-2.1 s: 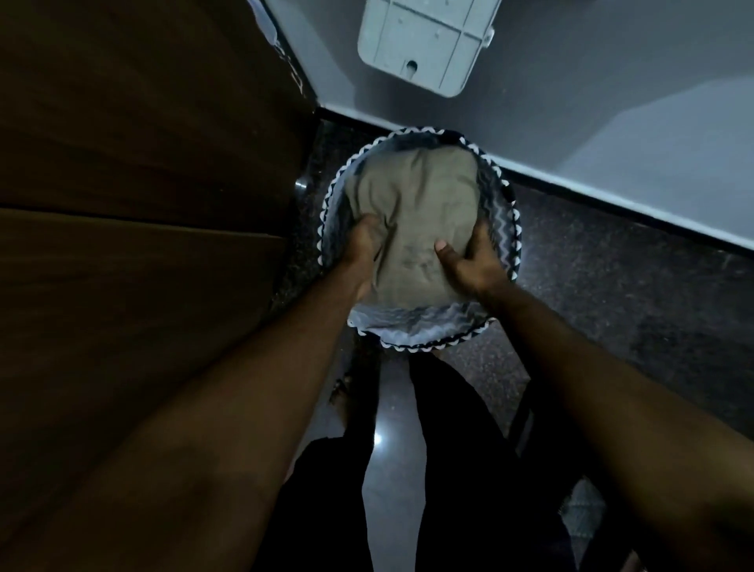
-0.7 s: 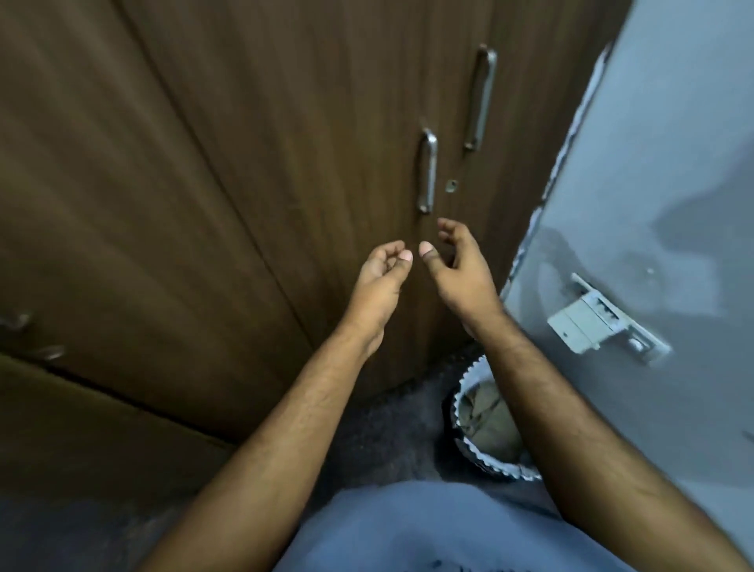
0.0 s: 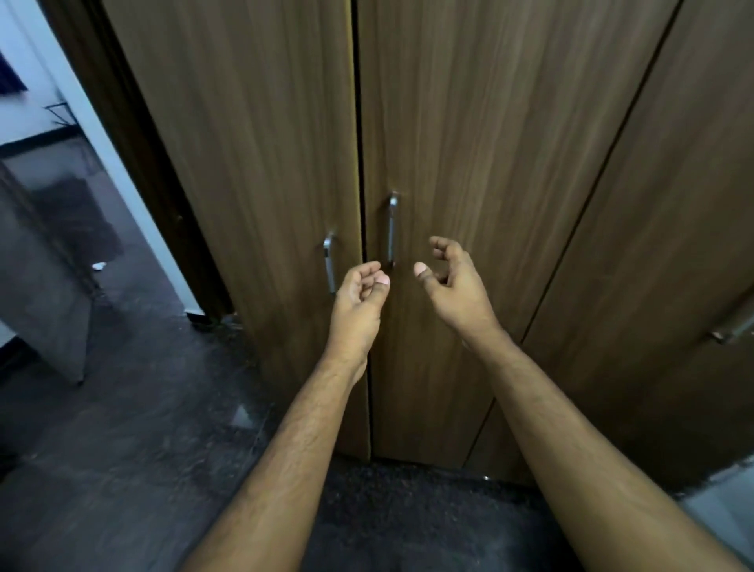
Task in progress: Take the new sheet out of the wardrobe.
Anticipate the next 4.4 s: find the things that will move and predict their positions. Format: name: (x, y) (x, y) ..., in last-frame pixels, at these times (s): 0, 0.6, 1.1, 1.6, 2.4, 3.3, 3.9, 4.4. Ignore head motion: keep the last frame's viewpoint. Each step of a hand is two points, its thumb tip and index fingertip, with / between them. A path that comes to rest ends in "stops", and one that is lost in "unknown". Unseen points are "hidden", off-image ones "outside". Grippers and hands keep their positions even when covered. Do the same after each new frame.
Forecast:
wooden wardrobe door with metal handle: (269, 206) (269, 206) (275, 197) (219, 220) (93, 218) (123, 202) stops
khaki sheet with white label: hidden hidden hidden (303, 199) (303, 199) (311, 192) (297, 208) (244, 261)
left hand: (386, 277)/(383, 264) (333, 256)/(308, 241) (330, 240)/(334, 256) (202, 292)/(218, 301) (137, 277)/(108, 253) (293, 227)/(277, 216) (268, 244)/(282, 259) (261, 289)/(255, 279)
right hand: (417, 266)/(430, 240) (345, 242)/(355, 222) (348, 223)/(349, 202) (239, 259)/(234, 250) (196, 307)/(142, 288) (292, 236)/(308, 207) (302, 252)/(294, 240) (286, 274)/(297, 264)

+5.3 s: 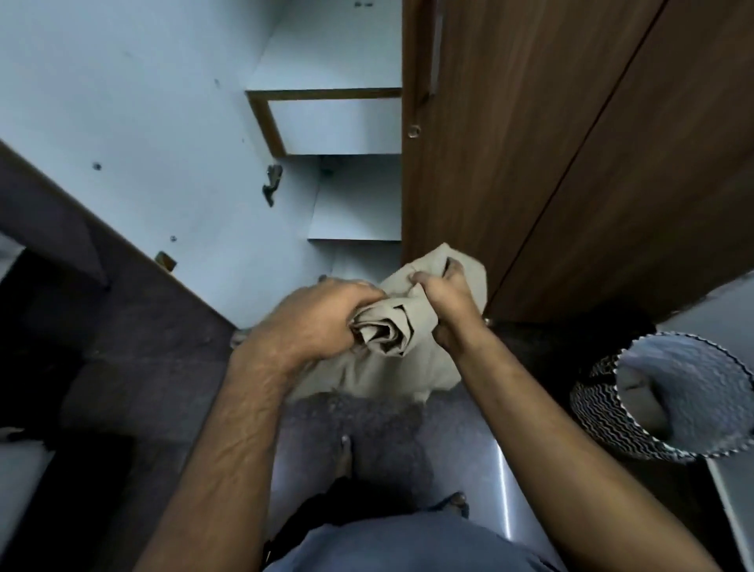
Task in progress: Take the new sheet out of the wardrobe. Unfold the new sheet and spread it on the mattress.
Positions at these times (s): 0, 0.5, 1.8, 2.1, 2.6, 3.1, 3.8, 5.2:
wooden wardrobe door with metal handle: (153, 153) (153, 153) (213, 92) (267, 67) (282, 31) outside (322, 42) hidden
khaki sheet with white label: (395, 336) (267, 302) (253, 347) (315, 315) (402, 250) (397, 213) (414, 253) hidden
left hand: (374, 342)/(395, 311) (167, 229)/(164, 216) (255, 242)/(251, 202) (358, 183)/(343, 154) (436, 146)/(388, 110) (446, 100)/(394, 85) (497, 182)/(476, 148) unknown
right hand: (411, 279)/(424, 265) (265, 257)/(267, 191) (279, 276)/(296, 226) (349, 264)/(363, 213) (417, 209)/(430, 160) (412, 168)/(432, 129) (451, 202)/(487, 187) unknown

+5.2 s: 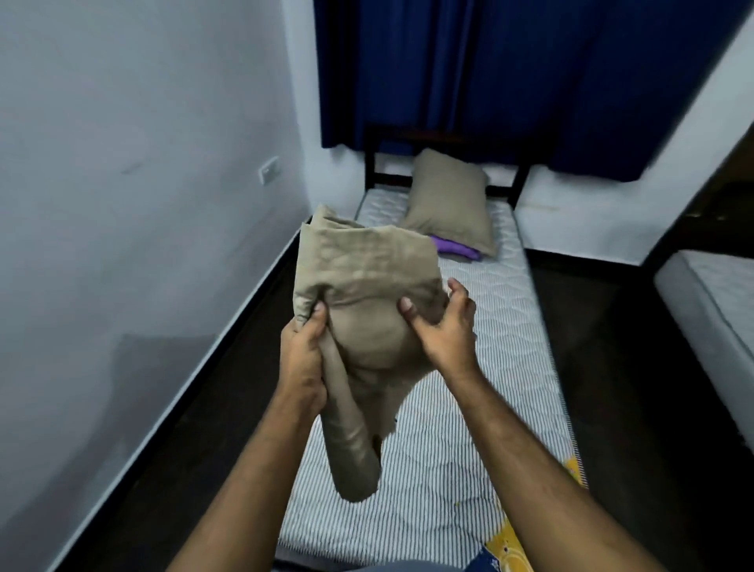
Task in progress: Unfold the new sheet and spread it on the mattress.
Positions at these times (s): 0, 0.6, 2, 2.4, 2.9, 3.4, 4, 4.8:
khaki sheet with white label: (363, 324) (348, 352) (376, 291) (399, 322) (397, 310) (378, 365) (318, 348) (333, 347)
left hand: (329, 307)/(344, 303) (305, 282)/(287, 271) (373, 261)/(353, 261) (326, 241)/(330, 188) (364, 296)/(348, 299) (336, 260)/(345, 265) (312, 260)/(307, 264) (321, 221)/(336, 241)
right hand: (401, 300)/(445, 285) (406, 268)/(407, 277) (411, 241)/(405, 223) (414, 219)/(415, 218) (417, 217)/(405, 219) (392, 255)/(408, 242) (342, 309)/(344, 301) (361, 264)/(354, 282)

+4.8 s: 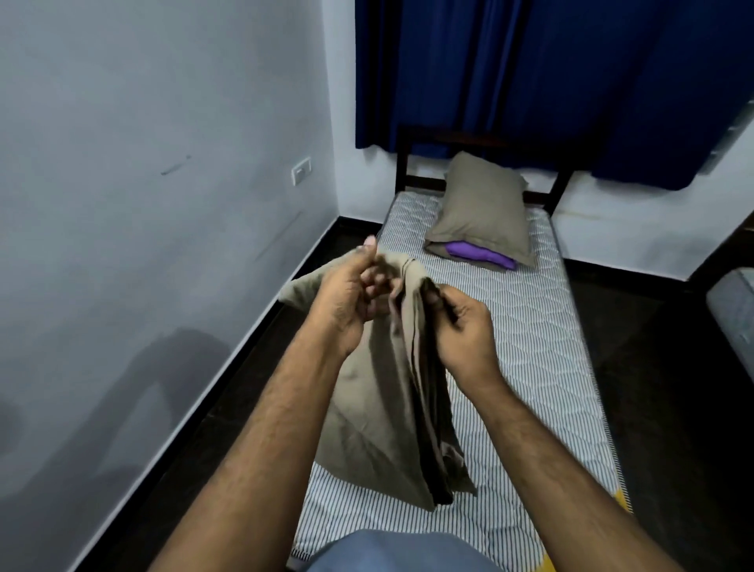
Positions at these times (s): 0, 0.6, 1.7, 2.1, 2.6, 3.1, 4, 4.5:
khaki sheet with white label: (389, 377) (466, 402) (429, 368) (444, 346) (413, 356) (454, 393) (448, 337) (454, 348)
left hand: (379, 238)/(394, 260) (395, 231)/(415, 261) (431, 287)/(402, 244) (349, 286)/(352, 282) (430, 321)/(426, 328) (340, 298)/(375, 335) (438, 255)/(433, 236) (459, 336)/(433, 335)
right hand: (422, 287)/(414, 307) (466, 235)/(452, 248) (511, 222)/(500, 229) (469, 281)/(461, 269) (502, 286)/(493, 275) (475, 320)/(476, 322) (529, 223)/(506, 223) (510, 244)/(487, 260)

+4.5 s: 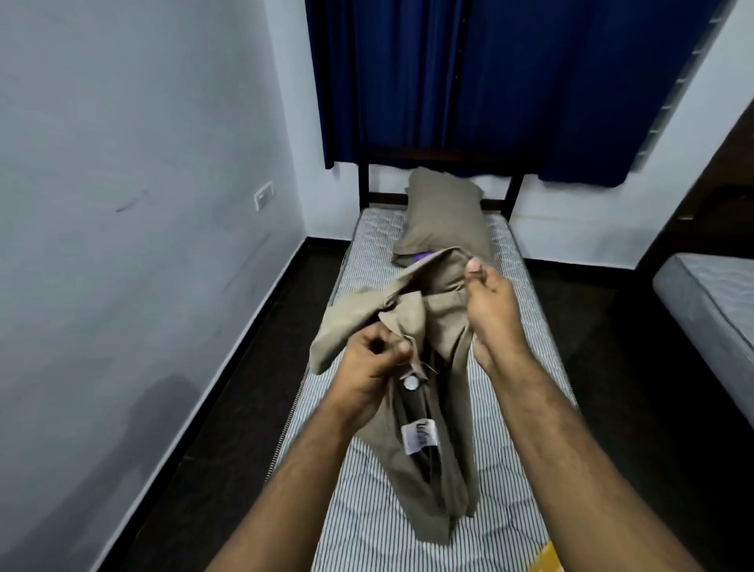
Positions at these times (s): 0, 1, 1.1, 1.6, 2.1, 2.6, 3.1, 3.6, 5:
khaki sheet with white label: (424, 360) (415, 402) (403, 395) (414, 384) (388, 416) (394, 399) (392, 400) (406, 389) (411, 383)
left hand: (426, 349)/(403, 350) (384, 283)/(392, 274) (380, 269)/(386, 259) (380, 281)/(368, 283) (394, 272)/(395, 247) (419, 328)/(376, 247) (376, 265)/(372, 263) (376, 301)/(369, 293) (367, 277)/(351, 267)
right hand: (465, 257)/(447, 273) (429, 285)/(448, 280) (457, 274)/(466, 271) (482, 231)/(464, 226) (404, 289)/(399, 290) (414, 247)/(420, 268) (410, 254)/(398, 255) (499, 238)/(490, 212) (451, 303)/(449, 307)

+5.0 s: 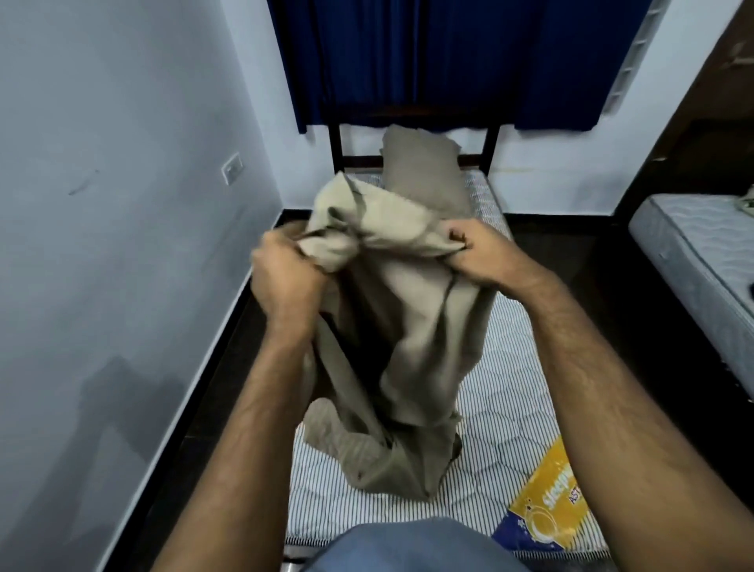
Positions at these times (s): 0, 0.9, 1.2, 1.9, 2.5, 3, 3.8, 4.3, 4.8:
khaki sheet with white label: (389, 336) (397, 364) (385, 349) (384, 355) (377, 326) (368, 332) (383, 376) (368, 373) (368, 341)
left hand: (335, 233)/(319, 225) (371, 284)/(362, 276) (317, 258)/(312, 261) (388, 275)/(373, 258) (326, 236)/(309, 235) (302, 201)/(297, 205) (326, 313)/(323, 294) (338, 272)/(347, 280) (356, 311)/(321, 304)
right hand: (424, 254)/(421, 257) (398, 285)/(398, 283) (412, 300)/(432, 301) (384, 261)/(385, 249) (442, 195)/(444, 228) (455, 262)/(435, 252) (439, 262)/(433, 266) (378, 283)/(368, 284) (423, 197)/(404, 187)

